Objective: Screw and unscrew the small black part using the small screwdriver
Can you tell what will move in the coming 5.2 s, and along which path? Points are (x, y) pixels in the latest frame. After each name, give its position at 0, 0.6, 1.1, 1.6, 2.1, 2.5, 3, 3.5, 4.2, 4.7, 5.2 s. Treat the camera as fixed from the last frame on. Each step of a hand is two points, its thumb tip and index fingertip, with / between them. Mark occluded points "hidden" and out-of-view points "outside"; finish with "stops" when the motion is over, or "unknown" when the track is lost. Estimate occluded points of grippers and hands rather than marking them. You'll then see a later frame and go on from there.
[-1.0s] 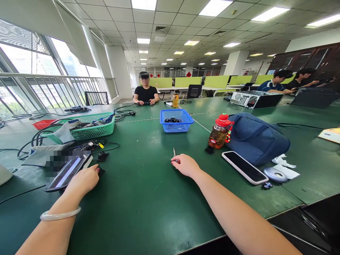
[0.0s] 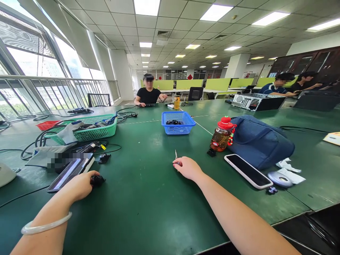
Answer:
small black part: (97, 180) (101, 181) (102, 178) (99, 172) (97, 171) (99, 172) (107, 172) (105, 172) (105, 173) (104, 172) (99, 170)
left hand: (90, 185)/(98, 175) (93, 173)/(97, 166) (99, 184)/(111, 172) (99, 173)/(102, 161) (100, 173)/(102, 162) (100, 174)/(103, 164) (110, 175)/(114, 165) (110, 175)/(111, 165) (111, 176)/(111, 165) (109, 175)/(111, 164) (102, 171)/(102, 163)

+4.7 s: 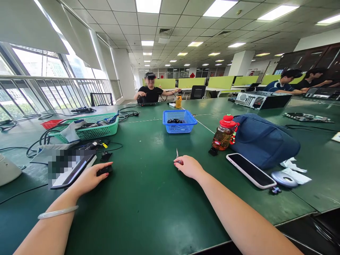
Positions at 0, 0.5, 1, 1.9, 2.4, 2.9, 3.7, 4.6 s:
small black part: (105, 170) (100, 168) (98, 168) (98, 168) (102, 169) (147, 171) (157, 170) (158, 171)
small screwdriver: (177, 156) (177, 155) (178, 156) (177, 156) (178, 156) (174, 158) (177, 162) (174, 169)
left hand: (110, 173)/(112, 163) (103, 170)/(104, 162) (102, 168)/(101, 159) (102, 168)/(99, 159) (104, 172)/(104, 162) (148, 177)/(150, 161) (161, 173)/(159, 170) (162, 174)/(160, 172)
right hand: (176, 164)/(174, 163) (176, 163)/(174, 163) (175, 163)/(174, 164) (176, 163)/(174, 164) (175, 163)/(174, 163) (179, 167)/(173, 161) (177, 149)/(179, 156) (166, 165)/(169, 172)

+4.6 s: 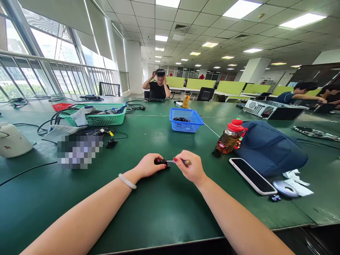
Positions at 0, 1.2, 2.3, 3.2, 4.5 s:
right hand: (173, 157)/(174, 164) (168, 163)/(169, 168) (169, 161)/(171, 168) (171, 159)/(174, 161) (174, 160)/(174, 162)

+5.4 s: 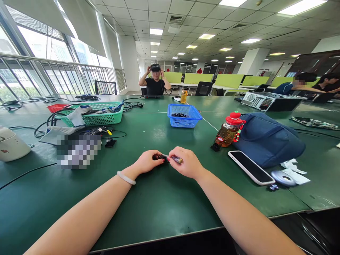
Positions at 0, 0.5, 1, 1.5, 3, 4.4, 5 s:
small screwdriver: (173, 158) (170, 164) (170, 164) (180, 150) (173, 161) (170, 163) (169, 163)
right hand: (170, 158)/(169, 160) (165, 164)/(166, 165) (164, 164)/(165, 164) (176, 149)/(174, 153) (170, 160)/(170, 163) (167, 161)/(167, 165) (165, 162)/(165, 166)

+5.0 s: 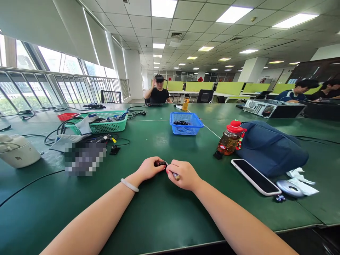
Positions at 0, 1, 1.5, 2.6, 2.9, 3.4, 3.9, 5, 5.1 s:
small screwdriver: (172, 171) (175, 168) (178, 168) (179, 168) (176, 169) (178, 169) (179, 167) (177, 171) (176, 172)
right hand: (168, 170)/(169, 174) (170, 167)/(172, 171) (171, 164)/(174, 172) (175, 168)/(175, 166) (172, 168)/(172, 171) (174, 164)/(174, 170) (174, 163)/(174, 170) (173, 170)/(173, 174) (174, 172)/(173, 174)

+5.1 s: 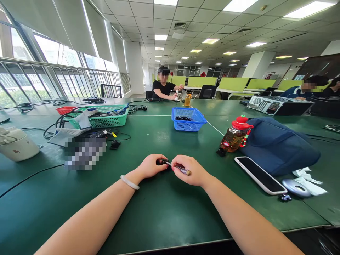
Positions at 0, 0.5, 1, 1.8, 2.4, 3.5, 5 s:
small screwdriver: (179, 169) (185, 168) (182, 171) (184, 164) (178, 173) (185, 162) (181, 164)
right hand: (176, 168)/(175, 171) (181, 169)/(183, 170) (178, 171)/(178, 174) (179, 158)/(182, 169) (170, 174)/(176, 176) (183, 153)/(181, 168) (176, 160)/(177, 170)

